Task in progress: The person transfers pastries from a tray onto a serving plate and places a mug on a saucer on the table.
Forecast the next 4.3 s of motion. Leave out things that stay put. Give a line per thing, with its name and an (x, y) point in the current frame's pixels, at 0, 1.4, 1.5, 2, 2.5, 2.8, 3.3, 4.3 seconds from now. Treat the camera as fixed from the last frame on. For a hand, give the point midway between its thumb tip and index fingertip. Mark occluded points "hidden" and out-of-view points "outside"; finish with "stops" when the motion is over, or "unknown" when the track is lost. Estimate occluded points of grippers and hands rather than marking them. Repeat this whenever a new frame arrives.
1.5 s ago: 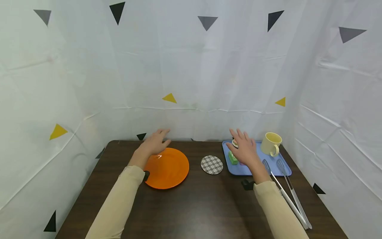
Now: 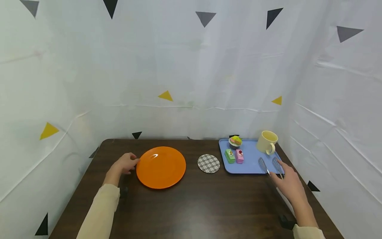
metal tongs with white handles: (277, 178) (282, 185) (281, 185) (281, 185) (279, 183) (277, 181) (272, 176) (259, 180)
right hand: (271, 164) (281, 183) (280, 185) (281, 187) (280, 185) (278, 182) (272, 178) (259, 182)

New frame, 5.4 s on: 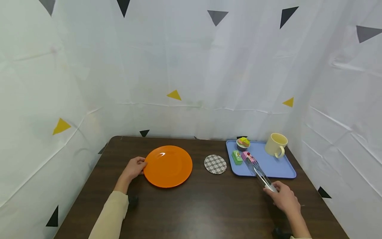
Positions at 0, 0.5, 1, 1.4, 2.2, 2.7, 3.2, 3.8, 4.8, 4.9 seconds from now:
metal tongs with white handles: (266, 182) (266, 182) (265, 182) (267, 182) (257, 175) (245, 170) (227, 165) (206, 163) (185, 167) (186, 168)
pink cake slice: (248, 157) (248, 158) (247, 158) (248, 157) (238, 148) (224, 145) (207, 140) (186, 141) (163, 152) (163, 155)
right hand: (266, 184) (266, 185) (266, 185) (267, 185) (258, 178) (245, 174) (227, 168) (209, 168) (190, 171) (190, 171)

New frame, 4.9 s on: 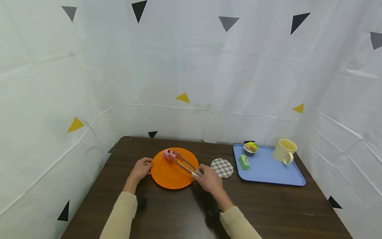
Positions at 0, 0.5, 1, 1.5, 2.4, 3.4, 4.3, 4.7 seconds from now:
metal tongs with white handles: (192, 170) (193, 170) (198, 171) (218, 173) (253, 183) (261, 186) stops
right hand: (196, 173) (196, 173) (202, 174) (220, 176) (252, 185) (261, 190) stops

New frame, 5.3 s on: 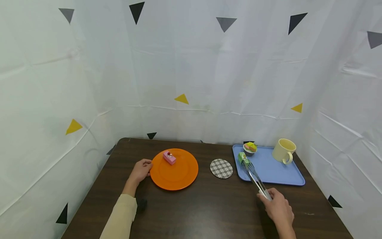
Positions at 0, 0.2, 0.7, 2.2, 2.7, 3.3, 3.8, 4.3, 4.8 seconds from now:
metal tongs with white handles: (259, 185) (257, 184) (248, 180) (209, 174) (204, 176) (203, 176) (204, 176) (207, 179) (218, 178)
green cake slice: (243, 159) (242, 157) (231, 152) (188, 153) (183, 158) stops
right hand: (259, 190) (258, 189) (248, 184) (213, 178) (209, 180) (207, 181) (209, 181) (210, 182) (219, 179)

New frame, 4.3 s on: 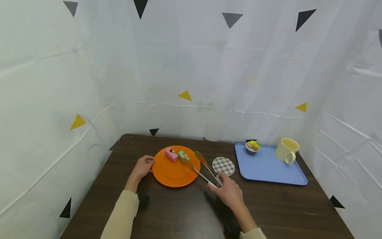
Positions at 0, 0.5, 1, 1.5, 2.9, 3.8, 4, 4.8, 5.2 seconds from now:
metal tongs with white handles: (209, 177) (220, 176) (244, 173) (263, 177) (265, 163) stops
right hand: (212, 180) (221, 177) (246, 176) (263, 179) (266, 167) (263, 163) (263, 164) stops

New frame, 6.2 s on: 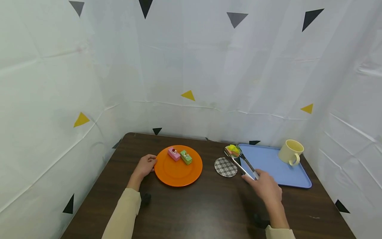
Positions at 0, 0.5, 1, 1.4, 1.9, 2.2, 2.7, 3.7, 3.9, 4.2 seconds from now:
metal tongs with white handles: (247, 168) (233, 168) (219, 168) (207, 171) (198, 175) (195, 175) (195, 176) (197, 178) stops
fruit tart with yellow topping: (233, 151) (218, 150) (203, 150) (190, 155) (181, 160) stops
right hand: (248, 172) (234, 169) (222, 170) (211, 173) (201, 177) (199, 177) (199, 177) (200, 180) stops

